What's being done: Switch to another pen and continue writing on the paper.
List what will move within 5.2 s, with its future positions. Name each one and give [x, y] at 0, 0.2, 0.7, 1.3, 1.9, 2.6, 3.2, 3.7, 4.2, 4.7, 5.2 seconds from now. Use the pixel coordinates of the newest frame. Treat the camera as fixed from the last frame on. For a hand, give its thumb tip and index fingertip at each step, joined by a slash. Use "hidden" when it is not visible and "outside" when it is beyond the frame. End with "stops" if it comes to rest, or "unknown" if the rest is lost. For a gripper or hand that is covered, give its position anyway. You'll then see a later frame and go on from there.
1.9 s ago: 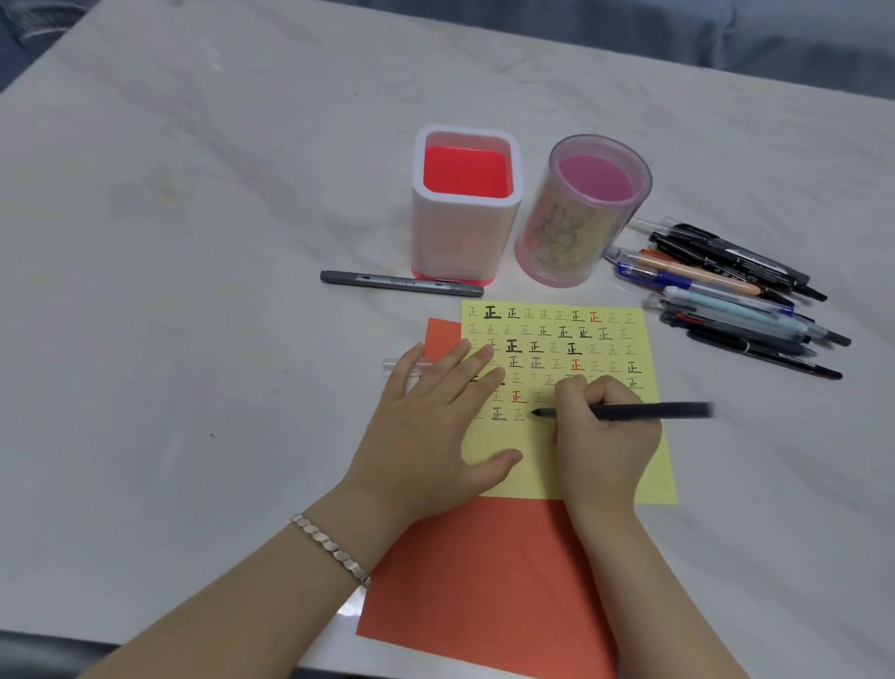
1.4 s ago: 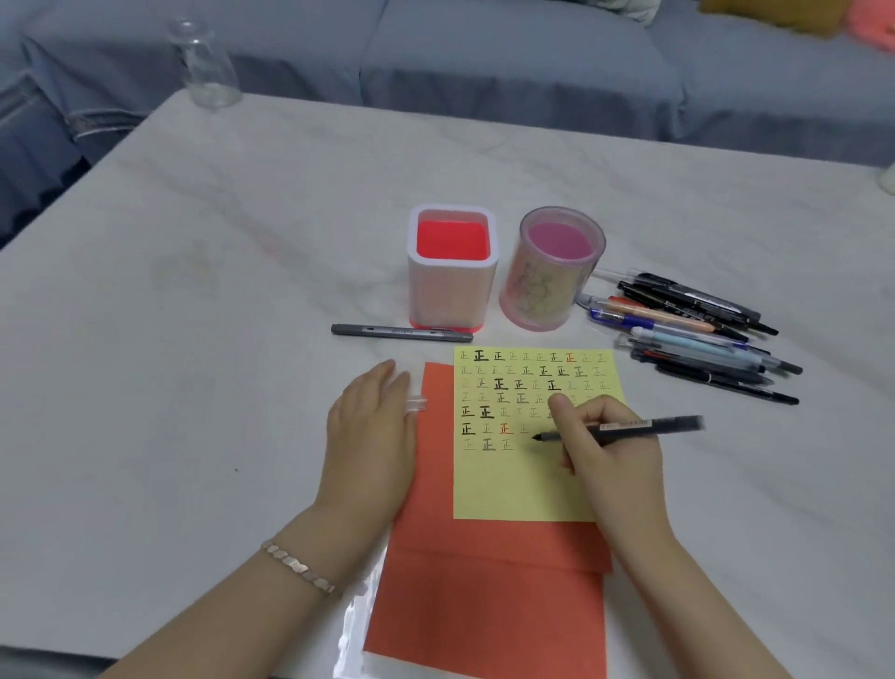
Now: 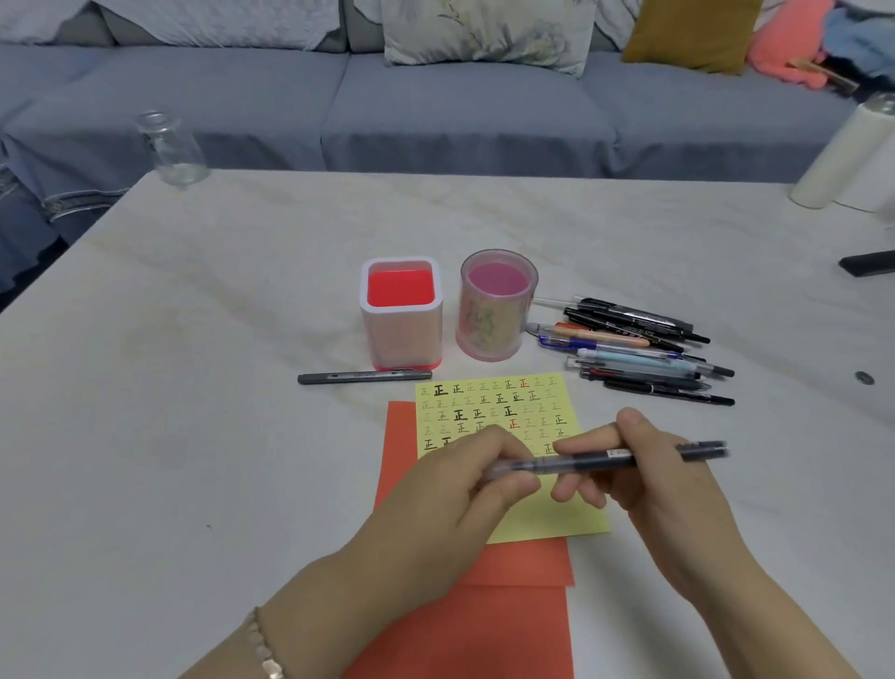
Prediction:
clear black gel pen: [615, 458] [672, 451] [432, 413] [372, 413] stops
black marker pen: [668, 392] [668, 392] [654, 389] [575, 419] [574, 432] [629, 452] [598, 452] [561, 447] stops
black marker cap: [629, 385] [629, 385] [626, 386] [541, 412] [514, 453] [390, 454] [360, 453] stops
clear gel pen cap: [506, 469] [586, 458] [421, 439] [325, 428] stops
left hand: [535, 474]/[536, 489] [579, 458]/[573, 484] [404, 420]/[412, 419] [486, 430]/[482, 377] [525, 450]/[539, 443] [399, 453]/[394, 463] [487, 499]/[470, 448] [487, 496]/[474, 440] stops
right hand: [619, 412]/[550, 457] [649, 390]/[582, 456] [658, 401]/[640, 384] [560, 417]/[535, 400] [524, 399]/[534, 442] [587, 413]/[589, 444] [534, 404]/[519, 434] [506, 427]/[513, 468] [501, 432]/[508, 471] [507, 431]/[512, 470] [508, 436]/[519, 471]

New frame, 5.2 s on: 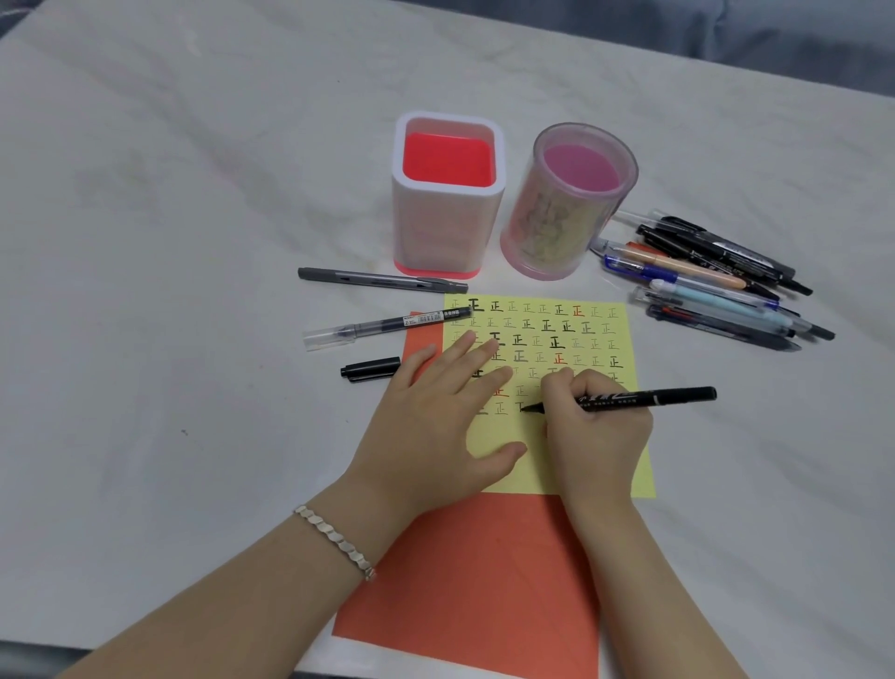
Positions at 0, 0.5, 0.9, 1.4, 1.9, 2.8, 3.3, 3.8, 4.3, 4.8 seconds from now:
black marker pen: [620, 400] [615, 401] [611, 401] [663, 401] [711, 421] [744, 449] [825, 438] [482, 305] [382, 293] [382, 293]
dark multicolor click pen: [723, 328] [723, 328] [723, 328] [723, 328] [723, 328] [723, 328] [723, 328] [698, 320] [679, 332] [746, 256]
black marker cap: [371, 370] [371, 370] [371, 370] [371, 370] [384, 370] [530, 424] [694, 469] [443, 311] [331, 294] [331, 294]
left hand: [524, 443]/[509, 372] [524, 442]/[509, 371] [522, 442]/[508, 372] [522, 437]/[506, 378] [386, 373]/[382, 383] [553, 432]/[575, 434] [715, 446]/[659, 444] [455, 316]/[455, 312] [460, 367]/[454, 341] [507, 438]/[483, 369]
right hand: [558, 377]/[569, 422] [553, 375]/[561, 420] [550, 380]/[558, 425] [592, 358]/[583, 409] [624, 377]/[645, 437] [718, 351]/[622, 418] [728, 397]/[745, 462] [699, 327]/[677, 305] [683, 357]/[693, 344] [757, 259]/[751, 260]

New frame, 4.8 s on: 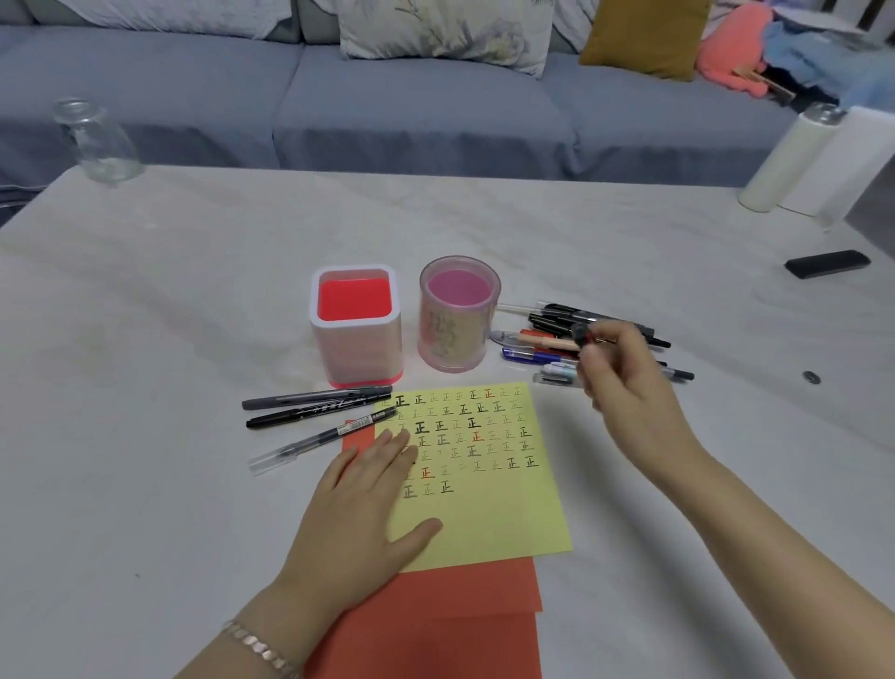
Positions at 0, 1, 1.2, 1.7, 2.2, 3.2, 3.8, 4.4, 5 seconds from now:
dark multicolor click pen: [585, 336] [575, 439] [562, 425] [557, 460] [549, 459] [541, 457] [540, 457] [544, 457] [569, 443]
right hand: [585, 340]/[575, 343] [568, 351]/[576, 413] [593, 355]/[516, 418] [482, 423]/[473, 440] [487, 444]/[501, 484] [482, 458]/[497, 486] [479, 452]/[494, 485] [488, 459]/[504, 488] [580, 386]/[547, 470]

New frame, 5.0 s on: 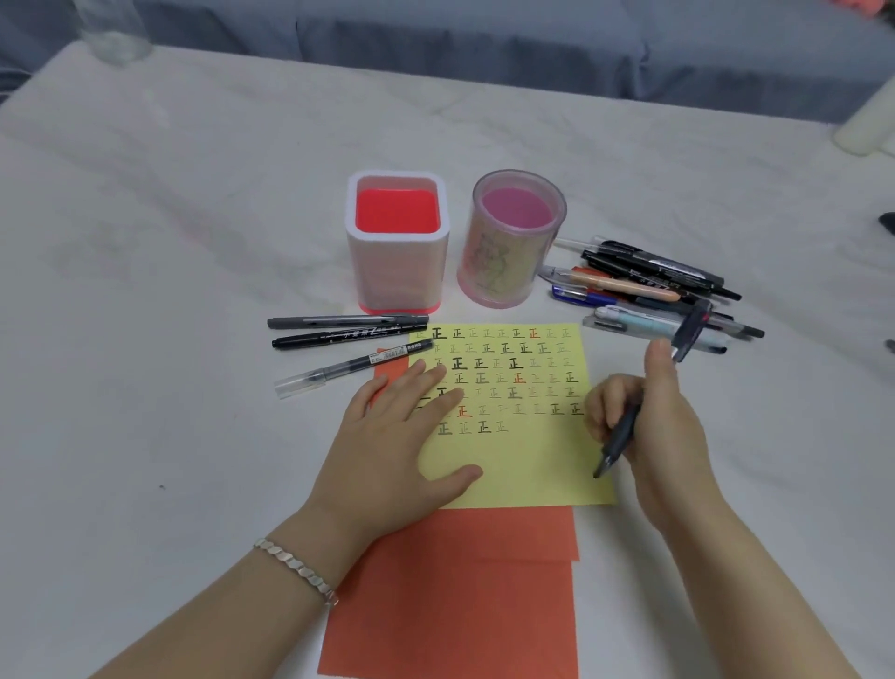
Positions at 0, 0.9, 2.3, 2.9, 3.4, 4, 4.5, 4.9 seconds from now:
dark multicolor click pen: [647, 392] [633, 441] [448, 321] [360, 345] [344, 346] stops
frosted pen with black end: [654, 336] [654, 336] hidden [627, 334] [638, 383] [632, 403] [646, 442] [668, 437]
small clear pen cap: hidden hidden hidden [599, 331] [540, 390] hidden hidden hidden
left hand: [482, 467]/[462, 394] [483, 465]/[464, 396] [400, 357]/[414, 338] [315, 372]/[334, 347] [541, 409]/[537, 377] [558, 434]/[572, 440] [523, 431]/[525, 427] [397, 423]/[409, 393]
right hand: [655, 330]/[610, 420] [665, 325]/[651, 432] [603, 360]/[594, 344] [626, 329]/[624, 324] [555, 382]/[538, 375] [584, 340]/[569, 421] [591, 377]/[586, 447] [639, 385]/[596, 420]

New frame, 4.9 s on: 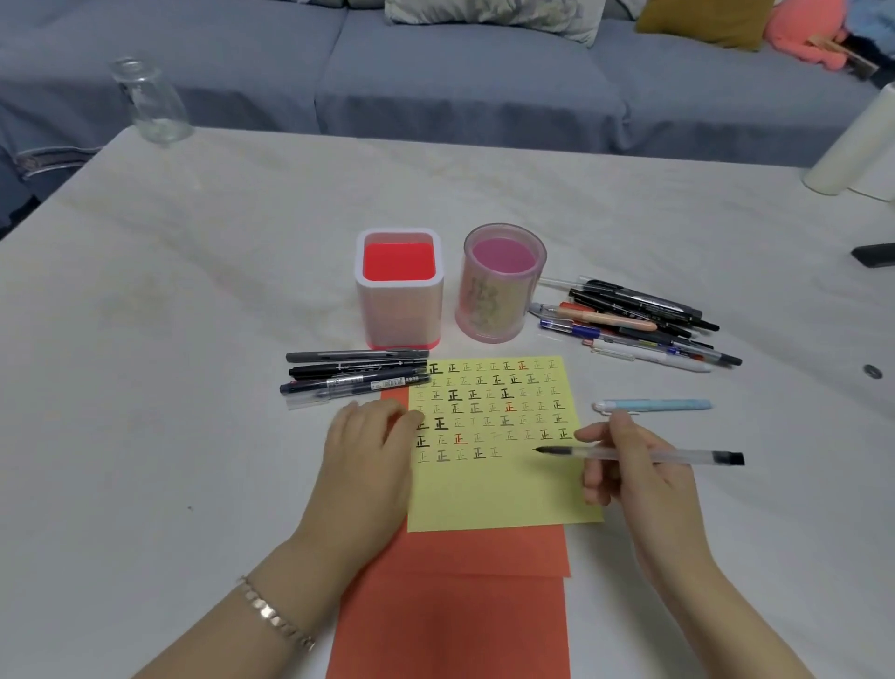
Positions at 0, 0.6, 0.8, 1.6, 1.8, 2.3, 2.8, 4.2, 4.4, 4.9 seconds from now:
frosted pen with black end: [640, 455] [610, 416] [593, 429] [588, 433] [586, 433] [612, 436] [589, 456] [607, 438] [598, 442] [621, 450]
small clear pen cap: hidden [373, 438] [373, 438] [373, 438] [373, 438] [373, 438] [373, 438] [372, 439] [392, 441] [469, 449]
left hand: [399, 449]/[411, 422] [501, 495]/[487, 433] [503, 495]/[490, 429] [501, 493]/[488, 429] [500, 492]/[488, 427] [501, 493]/[489, 427] [503, 493]/[490, 428] [371, 452]/[371, 446] [418, 430]/[416, 428] [471, 456]/[476, 449]
right hand: [614, 409]/[576, 441] [546, 377]/[561, 439] [543, 399]/[553, 447] [536, 414]/[546, 453] [535, 416]/[550, 453] [538, 417]/[541, 432] [535, 455]/[522, 458] [533, 425]/[532, 441] [512, 428]/[527, 438] [558, 445]/[549, 454]

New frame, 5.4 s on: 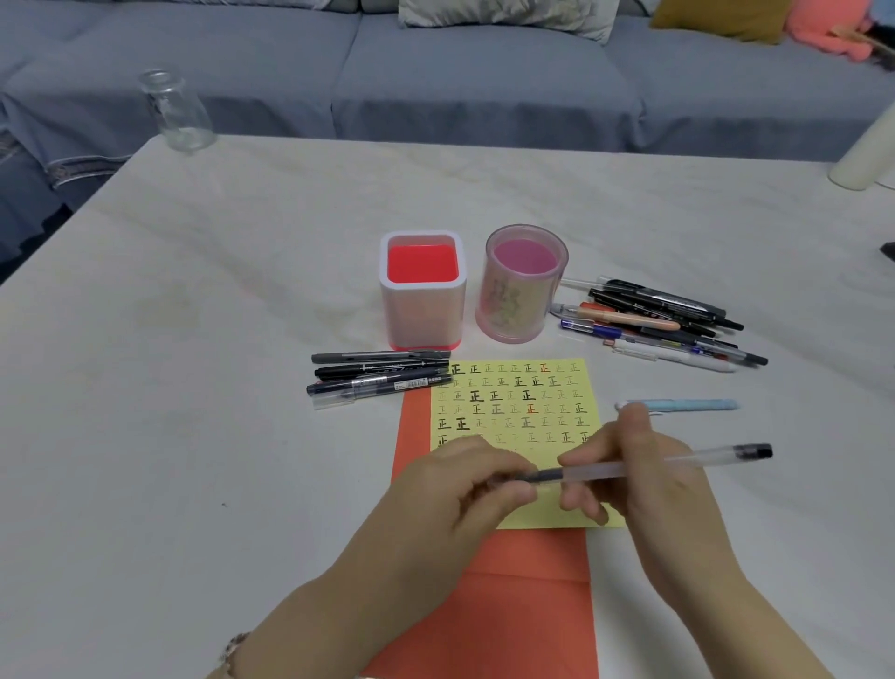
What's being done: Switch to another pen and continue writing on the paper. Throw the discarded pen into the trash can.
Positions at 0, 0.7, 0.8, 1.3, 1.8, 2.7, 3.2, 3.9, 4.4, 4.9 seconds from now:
frosted pen with black end: [640, 465] [490, 400] [358, 397] outside hidden hidden hidden hidden hidden hidden
light blue pen: [677, 406] [677, 406] [677, 406] hidden hidden [664, 402] [638, 411] [604, 421] [637, 430] [677, 446]
small clear pen cap: [510, 479] [383, 413] [217, 430] hidden hidden hidden hidden hidden hidden hidden
left hand: [544, 482]/[555, 496] [381, 405]/[391, 411] [251, 403]/[255, 426] outside outside [428, 449]/[434, 446] [509, 420]/[510, 389] [587, 457]/[591, 433] [608, 469]/[579, 447] [449, 440]/[450, 419]
right hand: [618, 393]/[547, 465] [457, 343]/[408, 409] [327, 340]/[276, 412] outside outside [611, 401]/[588, 391] [653, 409]/[639, 400] [555, 377]/[591, 434] [597, 377]/[645, 434] [666, 399]/[624, 430]

